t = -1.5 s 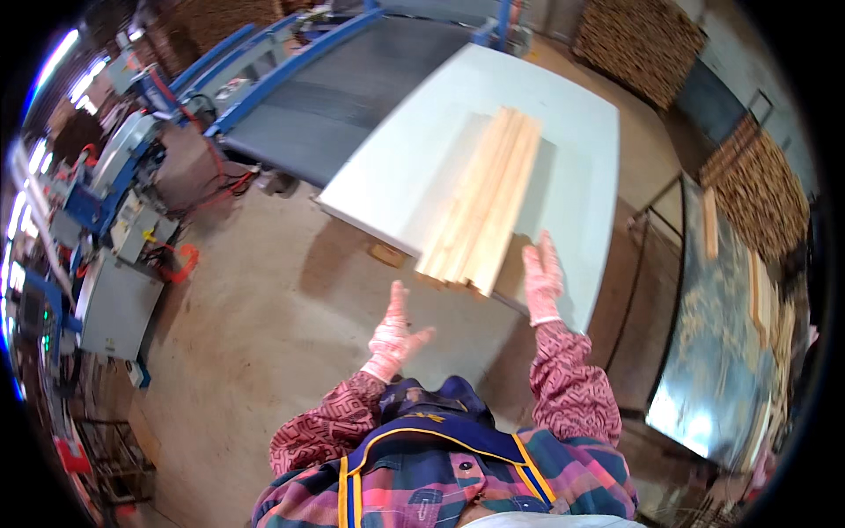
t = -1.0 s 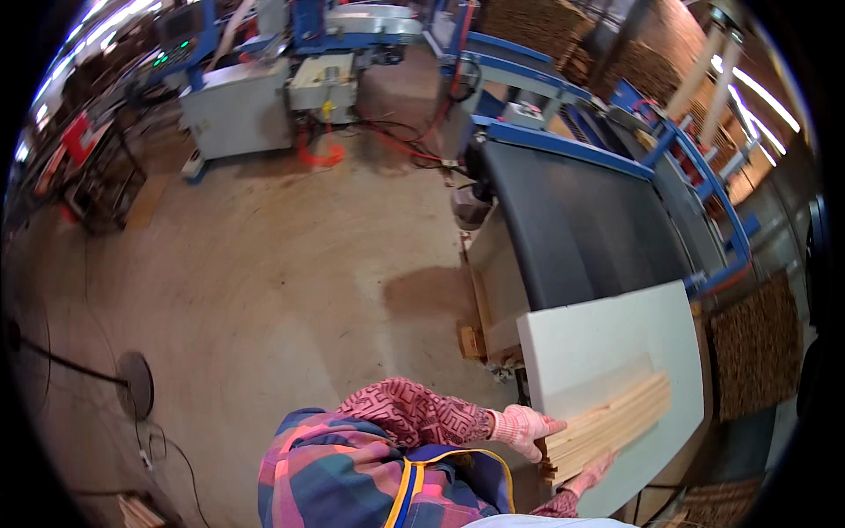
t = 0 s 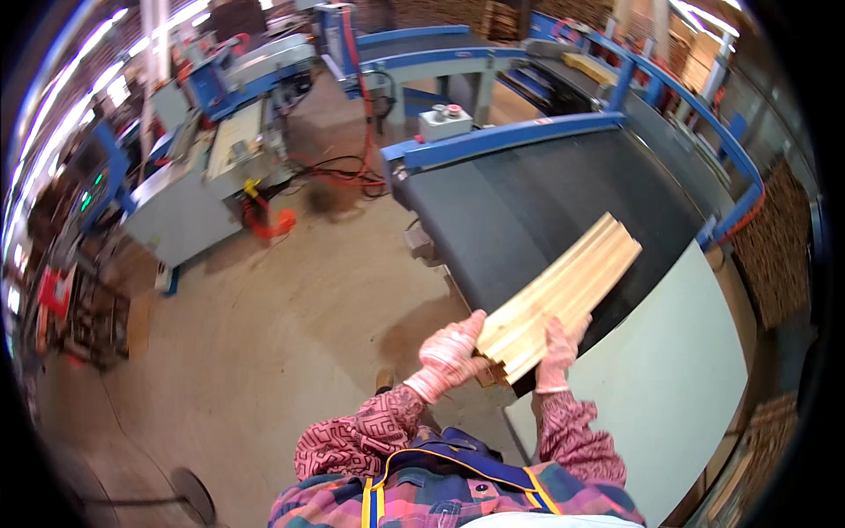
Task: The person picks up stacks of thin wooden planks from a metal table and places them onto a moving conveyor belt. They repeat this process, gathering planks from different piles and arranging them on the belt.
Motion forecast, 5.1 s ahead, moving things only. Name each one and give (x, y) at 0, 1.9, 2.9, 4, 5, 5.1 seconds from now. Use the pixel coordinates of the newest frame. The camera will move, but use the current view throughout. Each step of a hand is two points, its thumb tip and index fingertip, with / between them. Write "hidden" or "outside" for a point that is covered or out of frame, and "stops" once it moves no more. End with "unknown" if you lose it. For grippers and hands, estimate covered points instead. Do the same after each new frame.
narrow stack of pale wooden planks: (560, 296) (535, 195) (535, 195) (535, 195) hidden hidden
left hand: (491, 362)/(478, 316) (434, 510)/(441, 502) outside (672, 466)/(670, 465) (734, 354)/(735, 356) (734, 363)/(731, 363)
right hand: (552, 323)/(584, 314) outside outside (698, 486)/(692, 488) (743, 417)/(742, 416) (747, 414)/(746, 414)

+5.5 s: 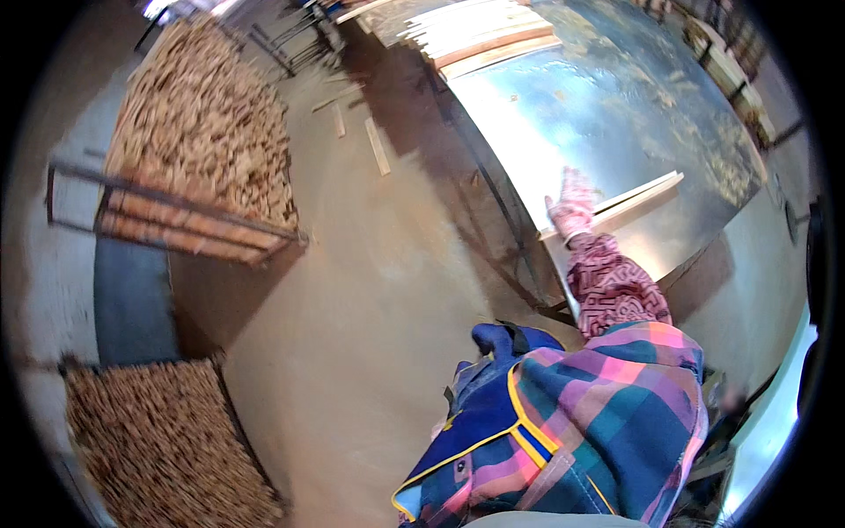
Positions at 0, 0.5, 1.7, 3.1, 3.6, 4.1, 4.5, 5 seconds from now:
small bundle of a few thin planks: (618, 205) (605, 209) (520, 70) hidden hidden hidden hidden hidden
wide row of pale wooden planks: (482, 34) (482, 34) (482, 34) (475, 58) (461, 70) (465, 70) (522, 120) (562, 184)
single thin wooden strip: hidden hidden hidden (527, 17) (526, 15) (489, 73) hidden hidden
left hand: (454, 419)/(452, 418) (394, 252)/(394, 256) (455, 64)/(458, 61) (423, 28)/(420, 29) (423, 26)/(419, 27) (441, 28)/(434, 31) (484, 65)/(485, 67) (524, 119)/(532, 120)
right hand: (550, 200)/(570, 175) (596, 212)/(596, 226) (515, 71)/(525, 82) (522, 15)/(534, 27) (524, 17)/(532, 23) (483, 69)/(494, 82) (556, 125)/(569, 144) (601, 230)/(606, 246)

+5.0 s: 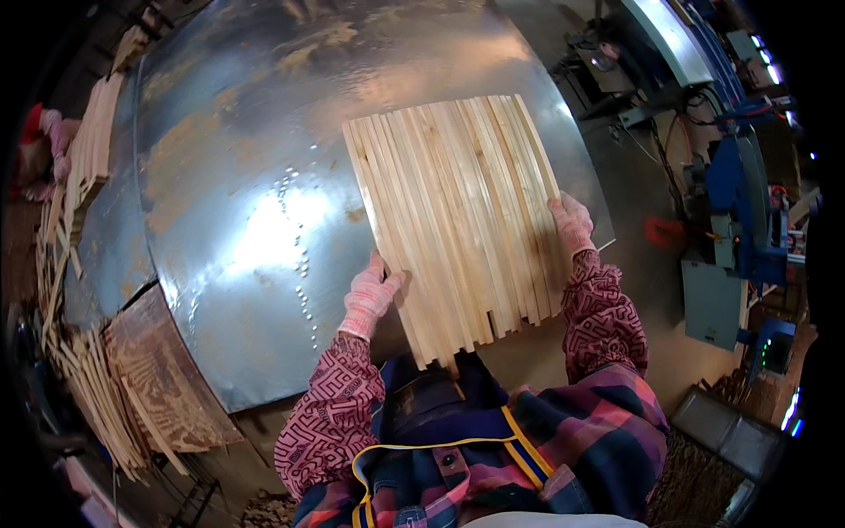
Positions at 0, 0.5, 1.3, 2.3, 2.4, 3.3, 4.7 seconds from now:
wide row of pale wooden planks: (458, 222) (496, 197) (498, 200) (479, 81) stops
left hand: (404, 275)/(381, 255) (471, 279)/(435, 239) (480, 392)/(456, 387) (635, 221)/(622, 203) (625, 205)/(612, 186) (563, 98)/(542, 78) outside
right hand: (552, 199)/(556, 194) (583, 174)/(586, 174) (572, 170)/(581, 172) (668, 239)/(664, 240) (665, 234)/(661, 234) (674, 56)/(689, 65) outside

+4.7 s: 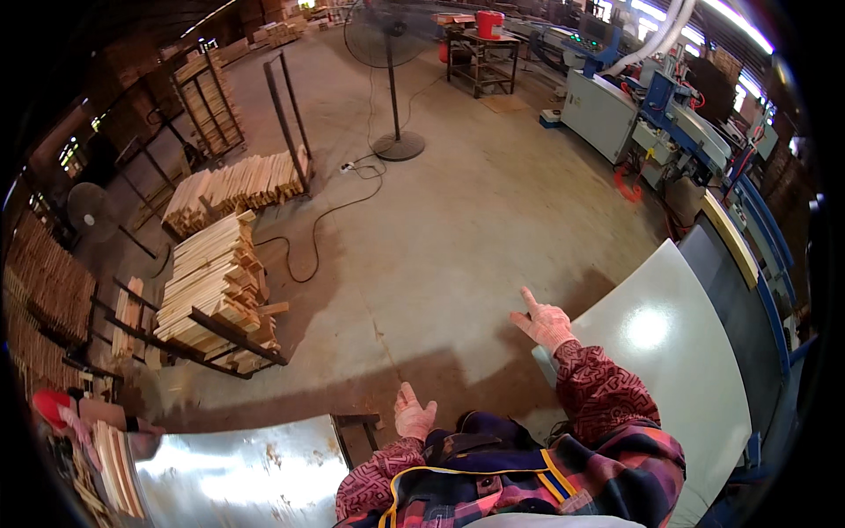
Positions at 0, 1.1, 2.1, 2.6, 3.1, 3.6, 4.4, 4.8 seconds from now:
left hand: (434, 405)/(404, 386) (356, 319)/(344, 322) (321, 306)/(320, 312) (302, 323)/(306, 339) (294, 320)/(299, 337) (277, 299)/(283, 315) (271, 276)/(259, 287) (280, 303)/(288, 307)
right hand: (516, 318)/(530, 290) (392, 252)/(395, 253) (303, 220)/(310, 221) (220, 202)/(209, 226) (224, 244)/(227, 248) (215, 266)/(221, 269) (279, 279)/(283, 282) (278, 296)/(282, 303)

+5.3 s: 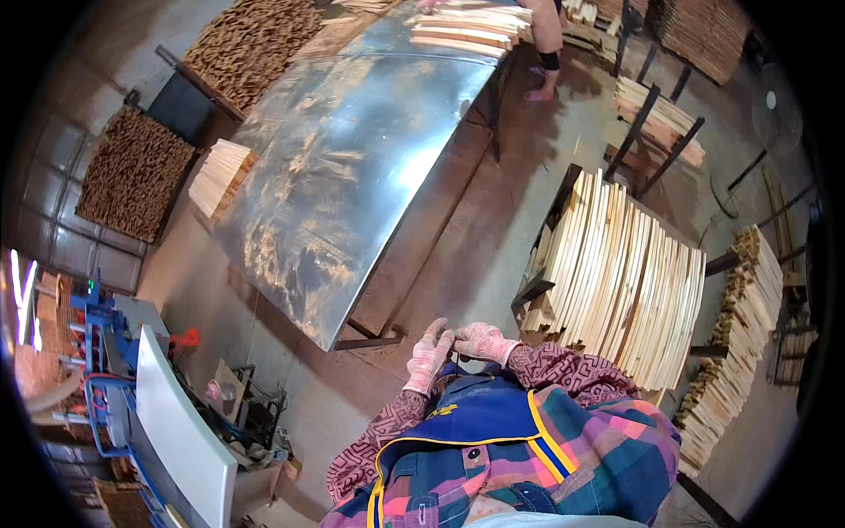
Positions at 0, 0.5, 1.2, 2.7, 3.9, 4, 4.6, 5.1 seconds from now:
flat reddish-tan wooden plank: hidden hidden hidden (454, 23) outside outside (554, 83) (676, 249)
left hand: (447, 333)/(444, 324) (428, 253)/(411, 231) (476, 176)/(476, 183) (490, 50)/(469, 53) (508, 57)/(495, 70) (511, 43)/(495, 54) (581, 85)/(574, 110) (665, 203)/(683, 236)
right hand: (450, 347)/(456, 345) (470, 238)/(481, 229) (508, 153)/(507, 162) (489, 36)/(479, 26) outside/(480, 6) outside (583, 83)/(558, 89) (589, 121)/(578, 132)

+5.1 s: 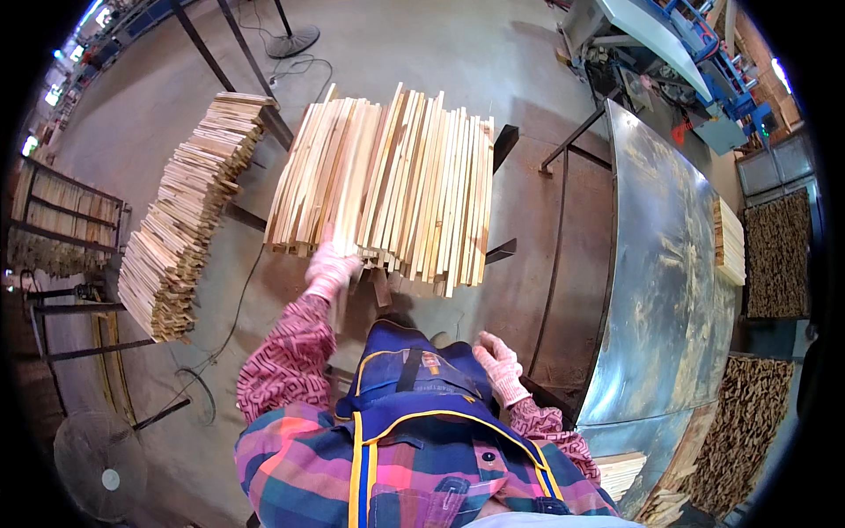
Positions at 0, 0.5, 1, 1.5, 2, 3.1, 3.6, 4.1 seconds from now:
left hand: (358, 256)/(329, 222) (377, 200)/(356, 181) (374, 182)/(351, 179) (372, 195)/(349, 177) (502, 320)/(514, 276) (568, 383)/(588, 377) (562, 409)/(580, 402) (560, 458)/(583, 434)
right hand: (475, 351)/(483, 336) (440, 349)/(446, 346) (441, 333)/(451, 333) (429, 329)/(438, 331) (483, 368)/(485, 368) (534, 421)/(524, 423) (533, 449)/(524, 448) (510, 479)/(502, 476)

